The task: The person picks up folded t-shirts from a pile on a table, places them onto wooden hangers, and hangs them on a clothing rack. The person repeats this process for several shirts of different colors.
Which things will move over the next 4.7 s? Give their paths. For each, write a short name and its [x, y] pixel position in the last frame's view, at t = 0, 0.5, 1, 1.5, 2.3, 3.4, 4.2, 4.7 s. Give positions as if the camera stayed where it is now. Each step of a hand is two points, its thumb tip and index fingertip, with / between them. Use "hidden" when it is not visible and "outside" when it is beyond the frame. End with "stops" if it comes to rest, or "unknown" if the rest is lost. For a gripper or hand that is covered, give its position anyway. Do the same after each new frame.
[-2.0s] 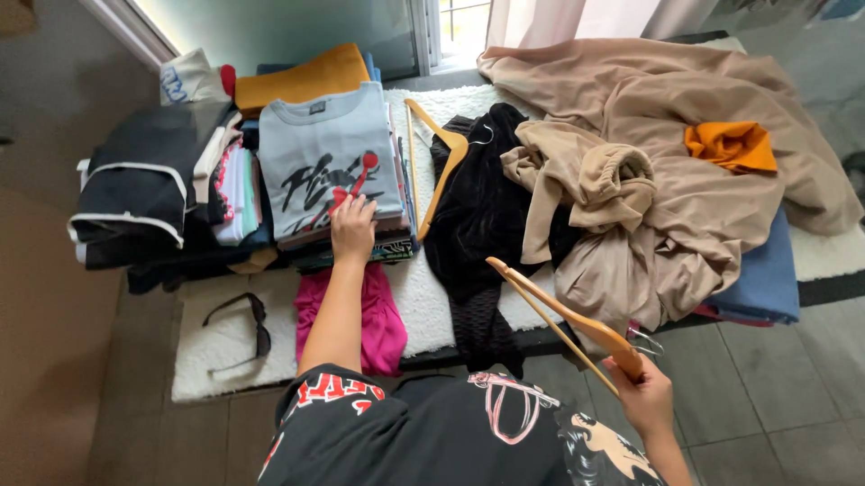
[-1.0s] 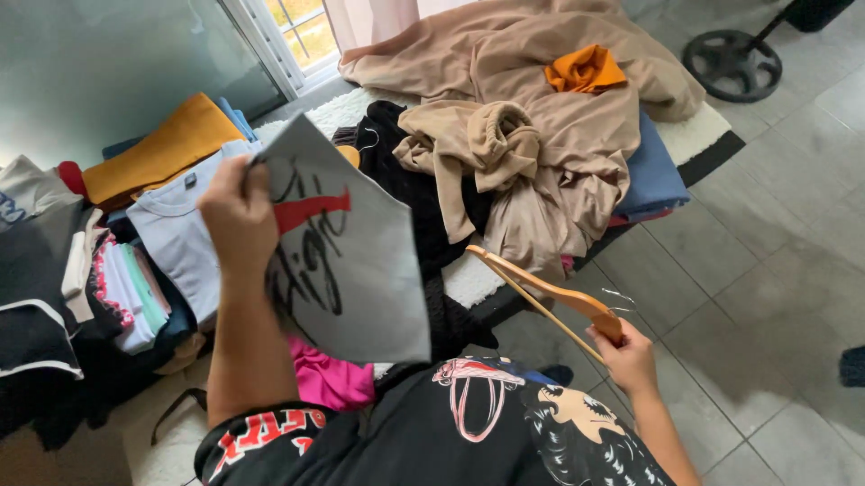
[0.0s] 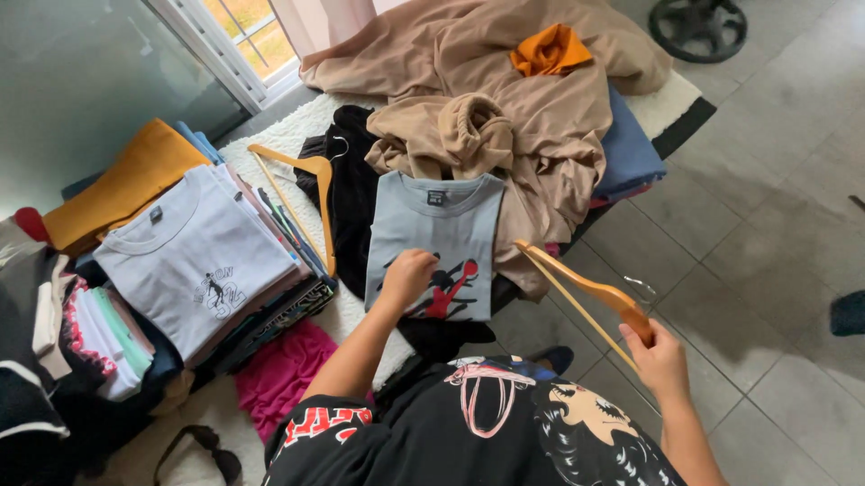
gray t-shirt with red and black print: [435, 246] [441, 251] [443, 248] [636, 243] outside [840, 274] outside outside
wooden hanger: [608, 300] [634, 332] [698, 320] [806, 292] outside outside outside outside
left hand: [433, 263]/[435, 264] [403, 178]/[403, 168] [439, 196]/[429, 199] [820, 361]/[819, 355] outside [788, 174]/[799, 188] outside outside
right hand: [624, 327]/[636, 343] [649, 358]/[646, 373] [704, 347]/[689, 358] [774, 330]/[762, 314] outside outside outside outside

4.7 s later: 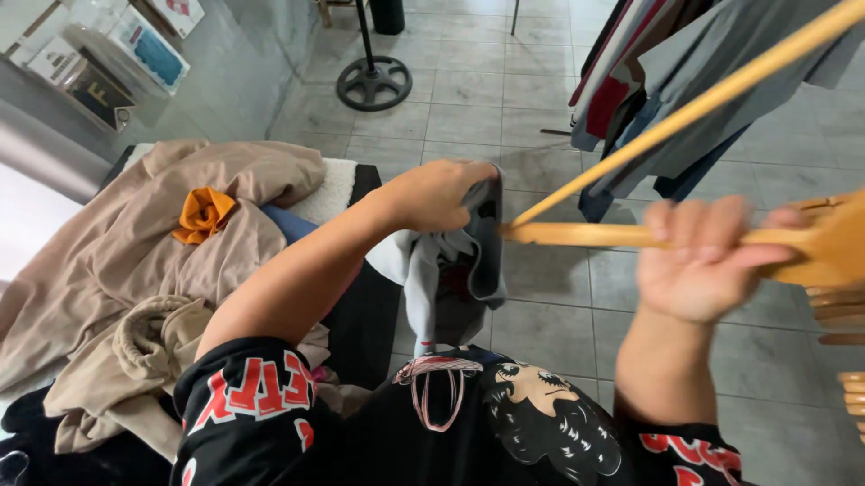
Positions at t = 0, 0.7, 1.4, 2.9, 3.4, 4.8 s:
gray t-shirt with red and black print: [449, 267] [449, 270] [429, 254] [512, 275] [503, 282] [546, 286]
wooden hanger: [797, 236] [759, 237] [546, 240] [573, 203] [555, 211] [556, 199]
left hand: [453, 208]/[492, 190] [439, 229]/[489, 186] [427, 195]/[453, 169] [453, 206]/[454, 189] [470, 228]/[473, 211] [498, 275]/[502, 235]
right hand: [778, 253]/[775, 220] [688, 266]/[688, 235] [566, 252]/[557, 232] [571, 208]/[570, 210] [549, 222]/[547, 221] [555, 235]/[540, 210]

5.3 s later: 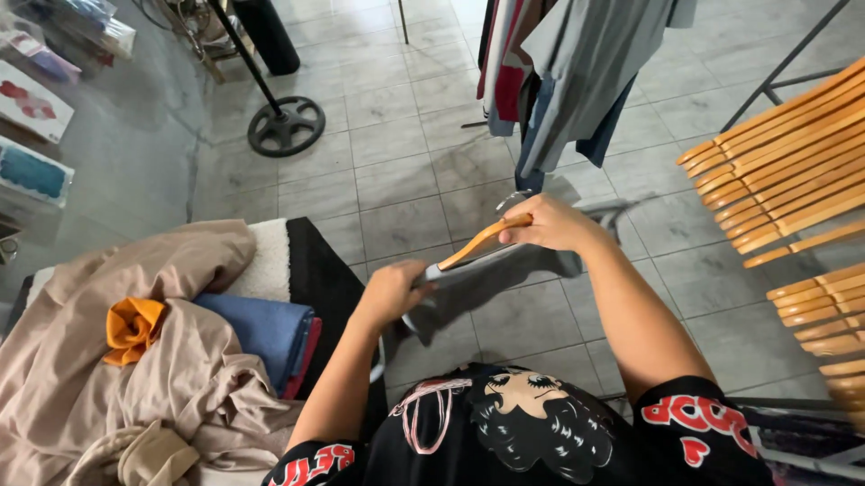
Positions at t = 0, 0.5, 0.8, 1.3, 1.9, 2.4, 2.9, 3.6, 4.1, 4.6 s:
gray t-shirt with red and black print: [493, 277] [475, 291] [473, 285] [532, 206] [602, 110] [652, 63] [653, 31] [623, 34] stops
wooden hanger: [497, 229] [496, 220] [500, 212] [530, 128] outside outside outside outside stops
left hand: [431, 286]/[424, 273] [432, 284]/[432, 273] [436, 279]/[436, 273] [481, 211]/[471, 212] [573, 74]/[561, 76] outside/[630, 1] outside outside outside [504, 84]/[507, 73]
right hand: [497, 238]/[509, 237] [512, 193]/[517, 185] [518, 183]/[512, 173] [586, 207]/[574, 199] [599, 254]/[592, 255] [614, 267]/[608, 268] [617, 245]/[609, 248] [614, 243]/[608, 246] [612, 242]/[605, 245] [605, 257]/[600, 260]

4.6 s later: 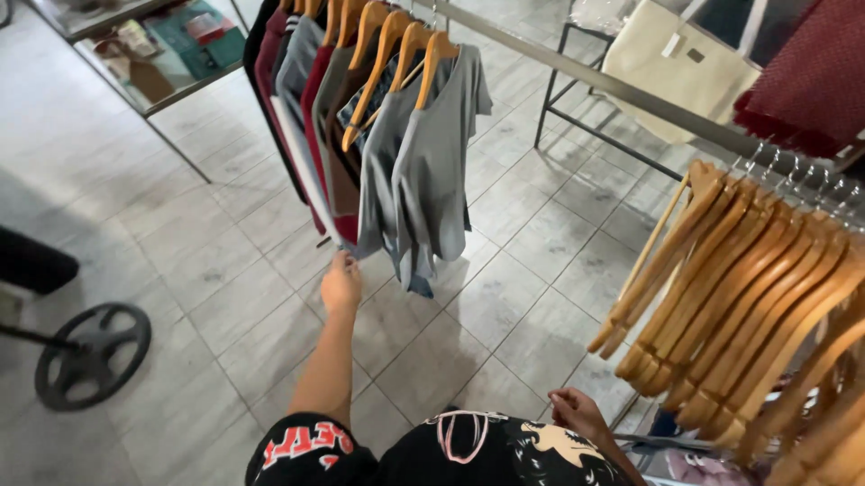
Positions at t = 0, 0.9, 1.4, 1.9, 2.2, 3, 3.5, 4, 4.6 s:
wooden hanger: [689, 203] [689, 203] [648, 207] [546, 282] [481, 446] outside outside outside outside
left hand: [353, 267]/[349, 253] [580, 315]/[566, 298] [575, 277]/[588, 285] [507, 295]/[504, 322] outside outside unknown
right hand: [552, 394]/[548, 395] outside outside outside outside outside outside outside outside

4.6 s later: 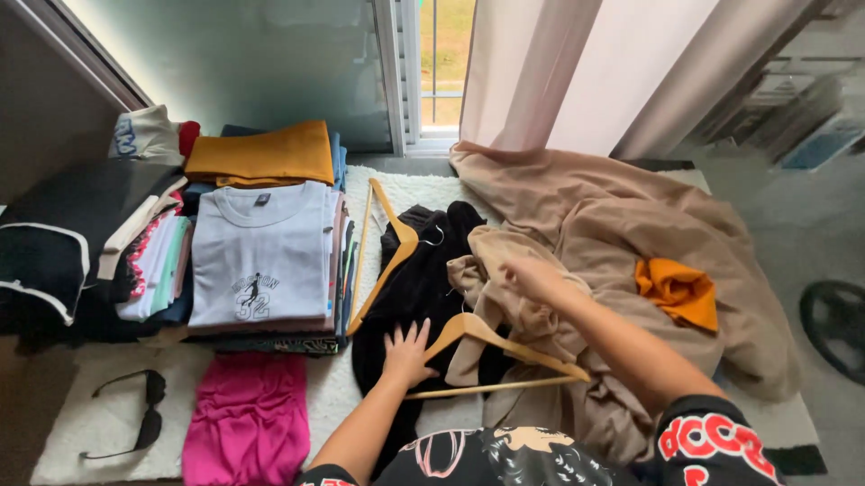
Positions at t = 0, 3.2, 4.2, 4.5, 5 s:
wooden hanger: [473, 335] [473, 335] [470, 328] [468, 358] outside
pale lavender t-shirt with small black print: [261, 257] [261, 257] [261, 257] [261, 257] [302, 238]
pale pink curtain: [595, 74] hidden [749, 194] stops
left hand: [437, 376]/[428, 319] [420, 373]/[423, 321] [421, 365]/[412, 355] [344, 333]/[339, 318] [231, 196]/[219, 186]

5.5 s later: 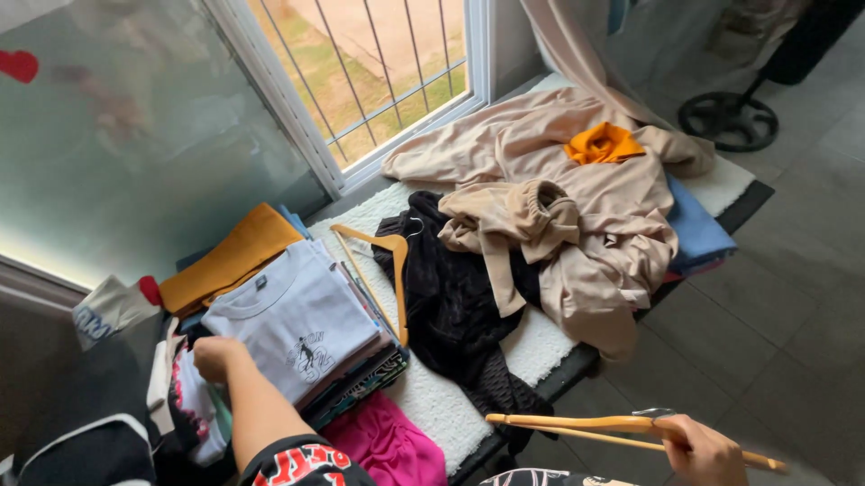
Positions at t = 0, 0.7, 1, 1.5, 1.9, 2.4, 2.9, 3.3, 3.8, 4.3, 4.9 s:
wooden hanger: [649, 428] [788, 421] outside outside outside outside outside outside outside outside outside
pale lavender t-shirt with small black print: [295, 321] [361, 283] [713, 398] outside outside outside outside outside outside outside outside
left hand: [213, 352]/[213, 342] [485, 294]/[475, 258] outside/[856, 393] outside outside outside outside outside outside outside outside
right hand: [674, 433]/[659, 419] [777, 437]/[786, 442] [853, 435]/[855, 390] outside outside outside outside outside outside outside outside

